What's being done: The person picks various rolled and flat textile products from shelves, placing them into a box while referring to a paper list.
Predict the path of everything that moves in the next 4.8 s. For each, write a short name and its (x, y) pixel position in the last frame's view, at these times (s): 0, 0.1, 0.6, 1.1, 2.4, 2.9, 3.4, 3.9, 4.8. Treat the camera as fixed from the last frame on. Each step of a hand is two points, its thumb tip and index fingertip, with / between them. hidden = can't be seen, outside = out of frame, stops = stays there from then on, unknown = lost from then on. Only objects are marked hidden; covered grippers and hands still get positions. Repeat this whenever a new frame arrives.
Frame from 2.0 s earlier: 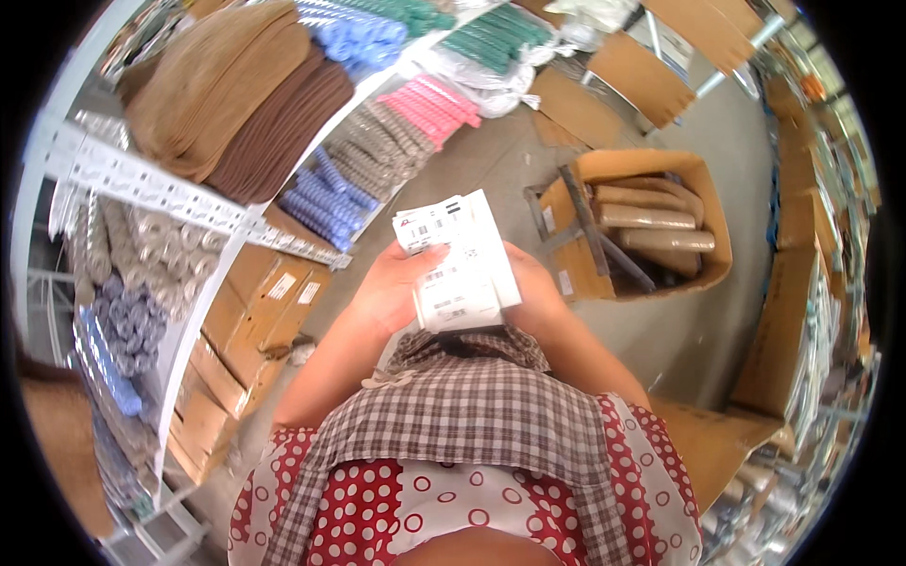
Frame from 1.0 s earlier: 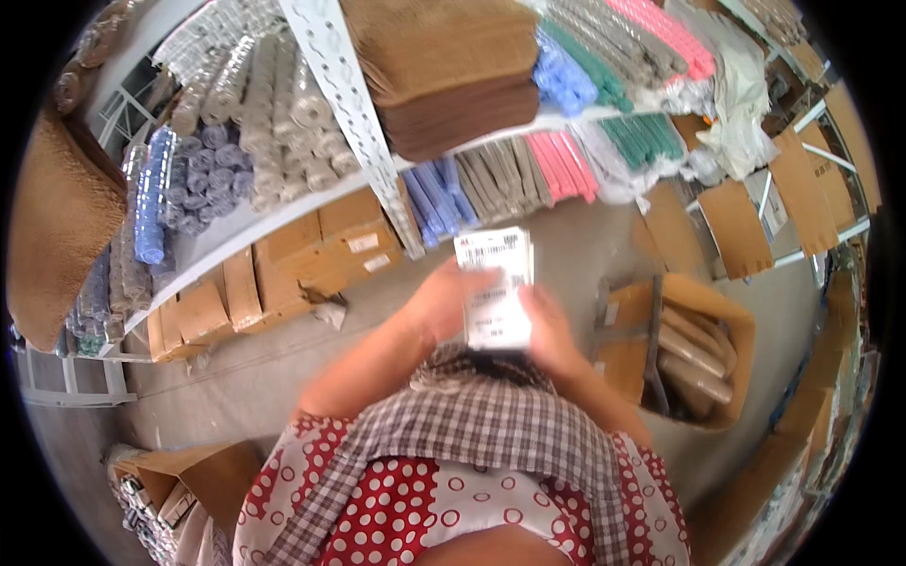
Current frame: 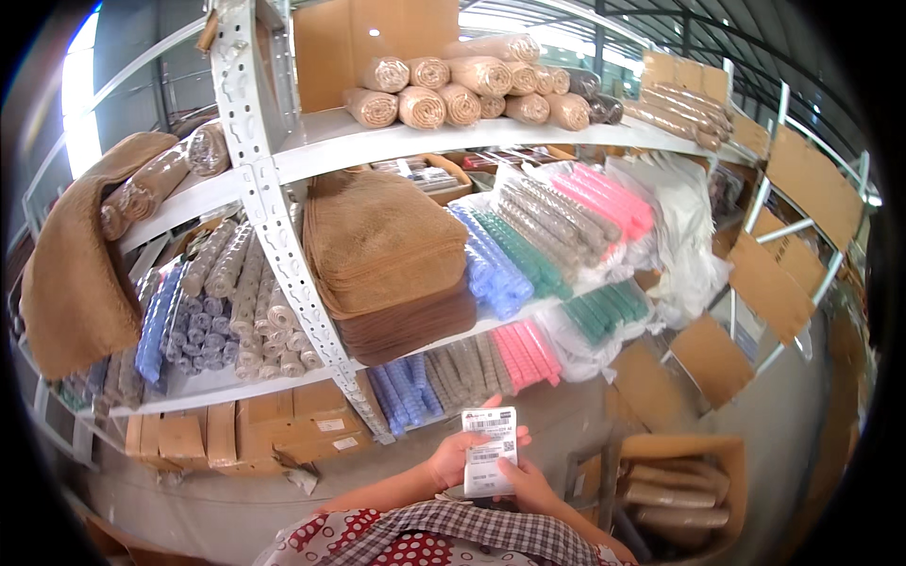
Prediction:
stack of white paper labels: (490, 451) (501, 443) (543, 435) (556, 442) (406, 535) outside outside (101, 519) (89, 474)
wrapped cream rolled mat: hidden hidden hidden hidden hidden (62, 254) (62, 254) (63, 255) (41, 282)
left hand: (487, 439)/(501, 403) (500, 434)/(506, 396) (545, 431)/(540, 392) (559, 434)/(555, 401) (398, 534)/(388, 500) outside/(267, 558) outside/(156, 564) unknown
right hand: (501, 459)/(491, 455) (517, 461)/(505, 458) (564, 448)/(544, 454) (592, 515)/(597, 508) (478, 514)/(480, 497) (446, 517)/(445, 502) (103, 450)/(103, 424) (42, 269)/(49, 277) (32, 302)/(37, 303)

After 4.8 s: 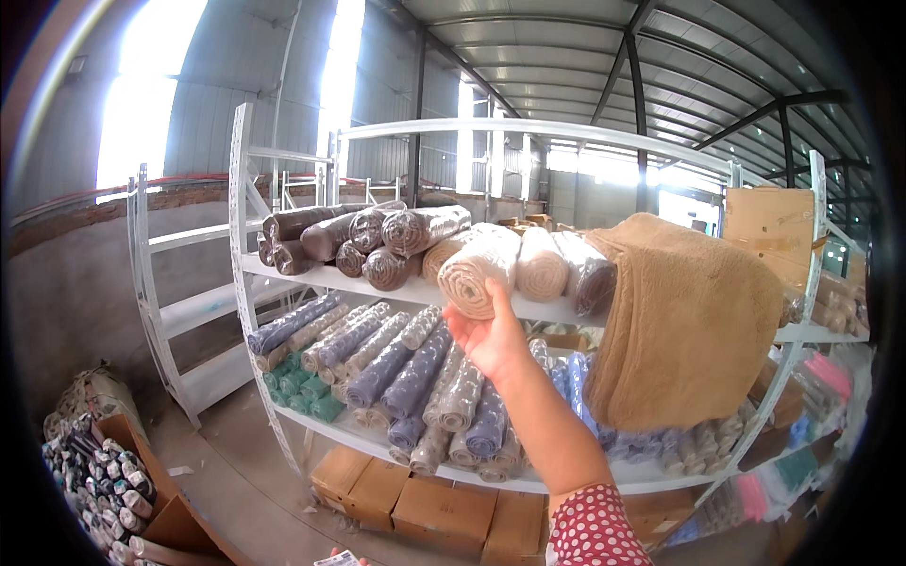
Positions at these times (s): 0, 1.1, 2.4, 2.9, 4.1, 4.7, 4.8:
stack of white paper labels: (337, 560) (348, 543) (316, 554) (307, 547) (372, 255) (373, 268) (359, 287)
wrapped beige rolled mat: (443, 256) (443, 256) (463, 244) (451, 242) (449, 243) (438, 283) (431, 289)
wrapped dark brown rolled mat: (425, 228) (425, 228) (425, 228) (403, 244) (404, 216) stops
left hand: (350, 550)/(361, 539) (355, 533)/(364, 519) (325, 542)/(330, 523) (323, 538)/(326, 515) (373, 239)/(388, 232) (371, 256)/(382, 243) (362, 273)/(374, 260)
right hand: (489, 288)/(469, 294) (524, 381)/(532, 360) (442, 255)/(455, 242) (404, 315)/(403, 304) (414, 359)/(411, 349) (401, 418)/(431, 367) (405, 425)/(428, 374)

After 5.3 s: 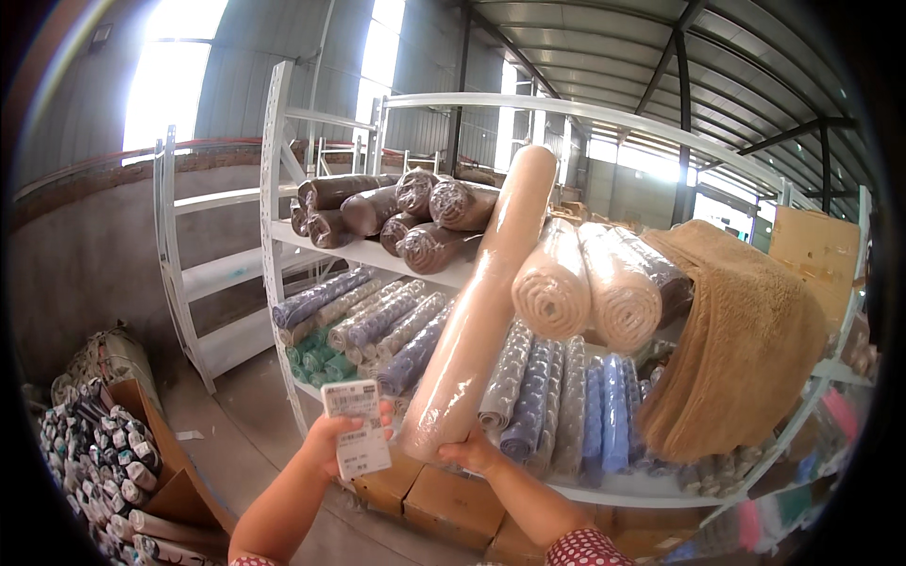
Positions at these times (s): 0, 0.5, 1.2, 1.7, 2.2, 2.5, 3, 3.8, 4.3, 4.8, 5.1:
stack of white paper labels: (357, 427) (336, 488) (310, 536) (343, 559) outside outside hidden hidden hidden hidden (785, 523)
wrapped beige rolled mat: (480, 303) (450, 306) (526, 212) (546, 211) (546, 211) (546, 211) hidden hidden hidden hidden hidden
left hand: (360, 427)/(375, 394) (344, 491)/(358, 467) (300, 540)/(313, 498) (319, 555)/(346, 534) outside outside unknown
right hand: (438, 458)/(436, 413) (403, 529)/(408, 470) (538, 208)/(499, 203) (415, 546)/(398, 526) outside unknown

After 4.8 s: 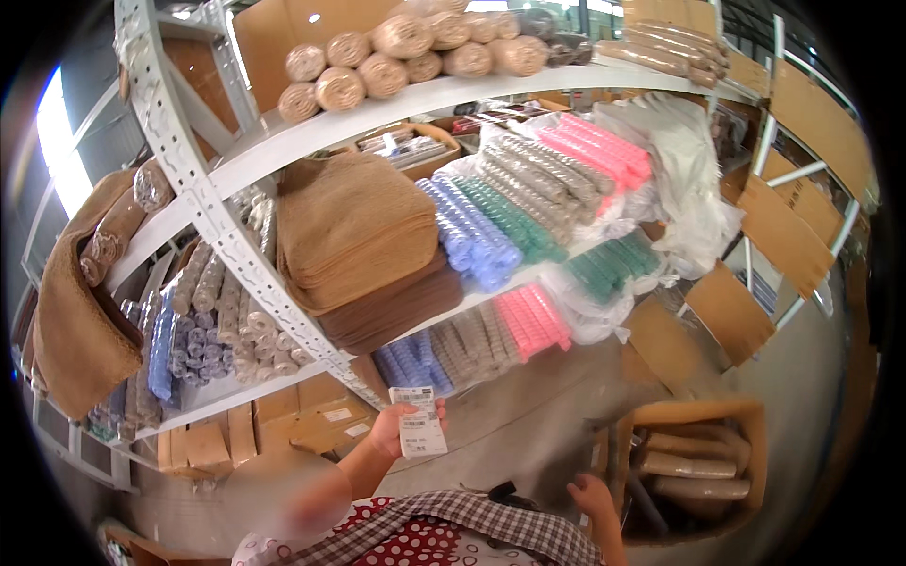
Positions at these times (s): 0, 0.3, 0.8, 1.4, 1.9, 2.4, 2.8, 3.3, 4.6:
stack of white paper labels: (418, 422) (397, 413) (399, 438) (597, 521) (687, 501) (748, 496) (804, 470) (817, 445) (848, 284)
left hand: (415, 413)/(437, 400) (396, 402)/(415, 393) (393, 425)/(410, 412) (598, 511)/(613, 498) (693, 492)/(703, 479) (754, 487)/(755, 477) (810, 461)/(808, 454) (820, 439)/(818, 435) (849, 280)/(846, 278)
right hand: (570, 487)/(581, 477) (544, 481)/(558, 469) (557, 479)/(573, 458) (616, 560)/(617, 554) outside (725, 546)/(714, 546) (765, 523)/(759, 523) (783, 520)/(778, 522) (848, 352)/(848, 354)

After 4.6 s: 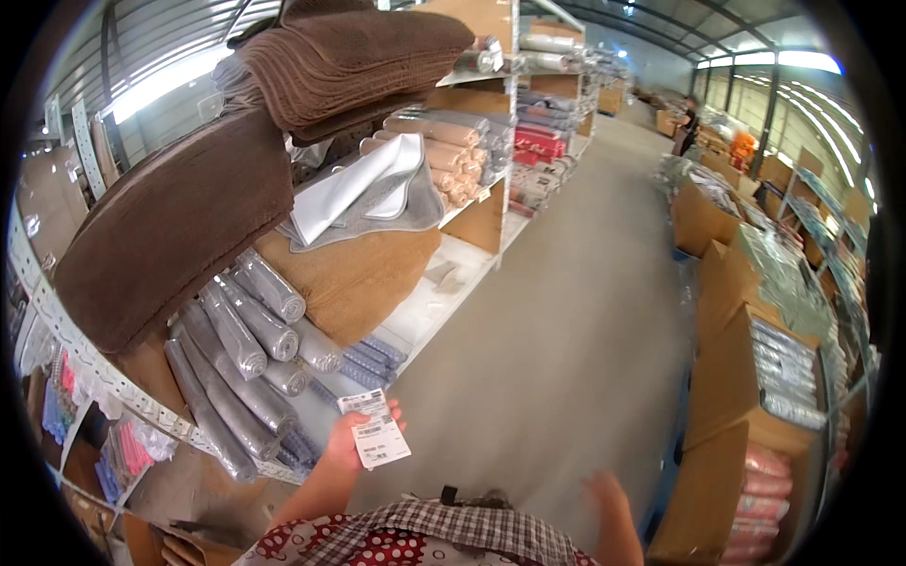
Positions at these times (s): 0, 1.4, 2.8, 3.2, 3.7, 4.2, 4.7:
stack of white paper labels: (374, 429) (413, 416) outside outside outside outside outside
left hand: (365, 421)/(383, 400) (412, 418)/(389, 412) outside outside outside outside outside/(267, 559)
right hand: (577, 484)/(589, 476) (451, 219)/(446, 209) outside outside outside outside (287, 525)/(289, 524)

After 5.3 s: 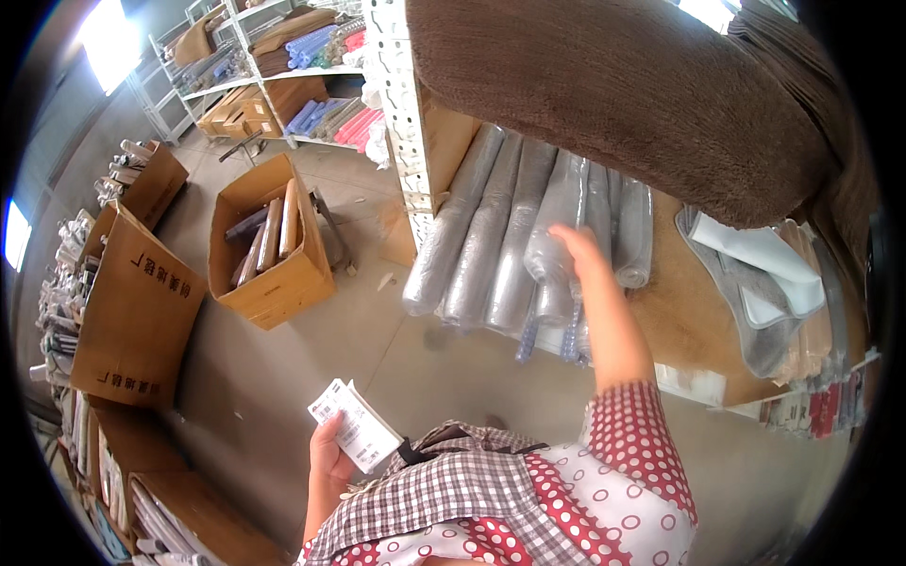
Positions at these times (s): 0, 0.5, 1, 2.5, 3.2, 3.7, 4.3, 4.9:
stack of white paper labels: (354, 424) (275, 401) (233, 379) (191, 300) (228, 287) (251, 272) (211, 277) (211, 259)
wrapped gray rolled mat: (558, 219) (472, 383) (297, 283) (256, 231) stops
wrapped gray rolled mat: (452, 221) (452, 221) (452, 221) (452, 221) (439, 248) (389, 326) (280, 275) (240, 208)
left hand: (339, 416)/(347, 403) (267, 388)/(279, 380) (221, 373)/(235, 363) (185, 289)/(194, 287) (223, 276)/(232, 273) (248, 261)/(259, 261) (209, 268)/(219, 267) (207, 249)/(218, 248)
right hand: (545, 235)/(559, 232) (464, 516)/(489, 466) (288, 321)/(300, 297) (203, 280)/(199, 290) (422, 263)/(458, 255) (344, 429)/(382, 415) (271, 322)/(296, 309) (219, 254)/(227, 252)

